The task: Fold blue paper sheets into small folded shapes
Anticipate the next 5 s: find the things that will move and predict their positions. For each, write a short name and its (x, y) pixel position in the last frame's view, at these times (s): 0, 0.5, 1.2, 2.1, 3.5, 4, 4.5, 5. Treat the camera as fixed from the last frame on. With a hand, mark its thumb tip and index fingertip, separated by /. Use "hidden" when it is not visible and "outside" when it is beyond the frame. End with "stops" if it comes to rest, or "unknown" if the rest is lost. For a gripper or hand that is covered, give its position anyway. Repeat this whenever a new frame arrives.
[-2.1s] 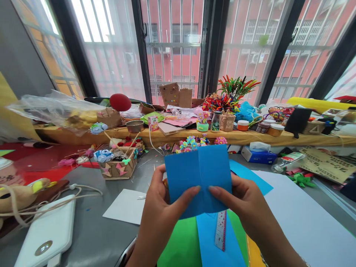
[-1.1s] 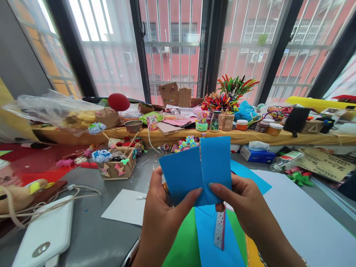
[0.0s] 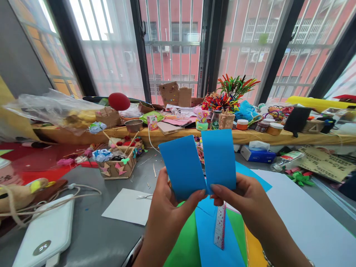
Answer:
blue paper piece: (182, 168) hidden (184, 181) (169, 204) (171, 208) stops
blue paper piece: (219, 160) (221, 157) (216, 160) (199, 181) (205, 191) (200, 168) (206, 180) (216, 183)
left hand: (205, 186)/(185, 166) (205, 186)/(183, 172) (206, 192)/(181, 171) (161, 200)/(162, 195) (198, 198)/(199, 203) (181, 172)/(184, 172) (185, 173)/(185, 173) (203, 203)/(215, 173)
right hand: (210, 186)/(213, 190) (212, 185)/(213, 188) (209, 177)/(211, 179) (208, 183)/(217, 195) (208, 173)/(211, 184) (225, 161)/(223, 162) (215, 175)/(212, 181) (212, 176)/(210, 184)

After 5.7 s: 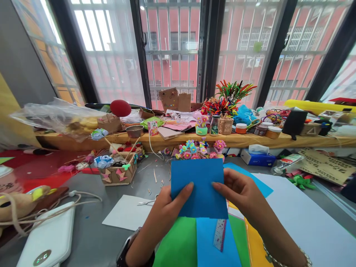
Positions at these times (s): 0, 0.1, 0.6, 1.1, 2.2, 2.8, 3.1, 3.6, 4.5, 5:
blue paper piece: (199, 188) (202, 187) (208, 180) (197, 180) (214, 216) (214, 220) (217, 225) (215, 228) (212, 209) (207, 212)
left hand: (193, 185)/(197, 189) (198, 192)/(200, 187) (202, 189)/(201, 203) (173, 168)/(198, 171) (205, 204)/(204, 204) (206, 206)/(203, 205) (203, 200)/(201, 197) (200, 202)/(205, 201) (194, 196)/(195, 200) (193, 192)/(197, 196)
right hand: (213, 183)/(210, 181) (215, 180)/(212, 177) (221, 176)/(219, 166) (217, 188)/(196, 183) (212, 186)/(213, 193) (211, 187)/(214, 196) (208, 190)/(210, 198) (206, 196)/(208, 201) (206, 191)/(205, 193) (202, 195)/(201, 198)

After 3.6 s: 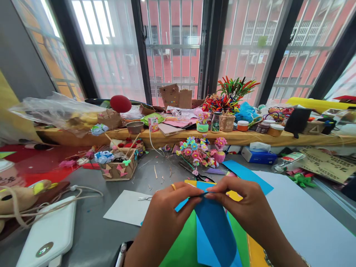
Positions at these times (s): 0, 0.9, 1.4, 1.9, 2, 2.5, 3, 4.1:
blue paper piece: (216, 225) (214, 206) (209, 208) (200, 193) (205, 197) (200, 203) (194, 189) (201, 194)
left hand: (201, 199)/(206, 197) (195, 193)/(196, 197) (194, 188)/(198, 192) (188, 185)/(192, 189) (196, 190)/(199, 194) (190, 193)/(197, 200) (177, 183)/(182, 187) (193, 202)/(198, 200)
right hand: (208, 192)/(210, 197) (207, 188)/(206, 189) (203, 191)/(202, 194) (213, 181)/(211, 178) (207, 194)/(204, 189) (210, 196)/(203, 199) (220, 183)/(215, 186) (212, 195)/(207, 199)

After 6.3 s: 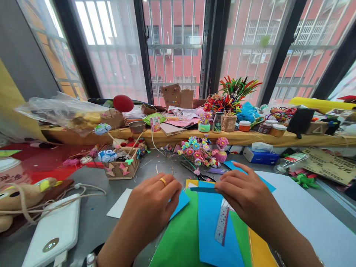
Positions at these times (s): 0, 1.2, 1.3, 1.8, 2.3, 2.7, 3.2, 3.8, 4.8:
blue paper piece: (207, 190) (203, 200) (202, 195) (201, 195) (207, 190) (201, 195) (202, 196) (205, 196) (206, 189)
left hand: (178, 190)/(180, 195) (195, 200)/(197, 203) (185, 193)/(186, 196) (195, 199)/(195, 201) (194, 195)/(193, 200) (183, 194)/(184, 197) (196, 199)/(196, 202) (197, 201)/(199, 203) (177, 188)/(180, 188)
right hand: (221, 184)/(216, 194) (211, 192)/(204, 201) (217, 188)/(210, 194) (210, 191)/(203, 194) (214, 191)/(208, 181) (215, 188)/(209, 193) (209, 193)/(204, 197) (207, 197)/(202, 193) (214, 185)/(210, 191)

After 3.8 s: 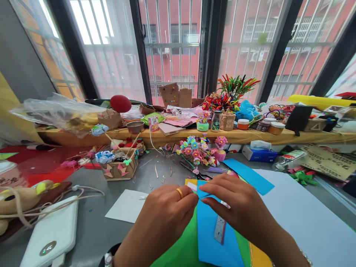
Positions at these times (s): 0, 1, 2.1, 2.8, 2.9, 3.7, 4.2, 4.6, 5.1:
blue paper piece: (202, 196) (204, 188) (205, 190) (204, 193) (200, 195) (197, 185) (197, 174) (199, 180) (205, 184)
left hand: (195, 201)/(197, 203) (175, 188)/(178, 188) (188, 193)/(189, 197) (175, 185)/(179, 181) (194, 200)/(195, 190) (182, 187)/(183, 187) (185, 174)/(186, 177) (205, 193)/(191, 163) (205, 194)/(200, 165)
right hand: (205, 197)/(200, 193) (212, 185)/(208, 190) (229, 177)/(214, 168) (216, 186)/(209, 191) (211, 192)/(205, 195) (225, 172)/(220, 172) (209, 174)/(207, 187) (205, 181)/(209, 196) (211, 179)/(211, 187)

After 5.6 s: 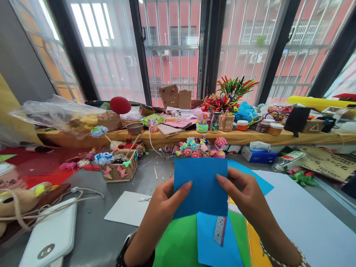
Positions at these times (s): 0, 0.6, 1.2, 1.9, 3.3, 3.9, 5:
blue paper piece: (201, 187) (201, 186) (204, 190) (205, 192) (215, 233) (216, 232) (207, 222)
left hand: (192, 183)/(199, 181) (192, 189)/(196, 185) (199, 193)/(203, 189) (199, 198)/(202, 192) (200, 198)/(204, 202) (199, 198)/(206, 202) (198, 191)/(187, 176)
right hand: (216, 176)/(215, 185) (207, 189)/(202, 186) (208, 191)/(202, 188) (209, 192)/(202, 190) (210, 193)/(210, 197) (210, 192)/(210, 200) (208, 186)/(205, 192)

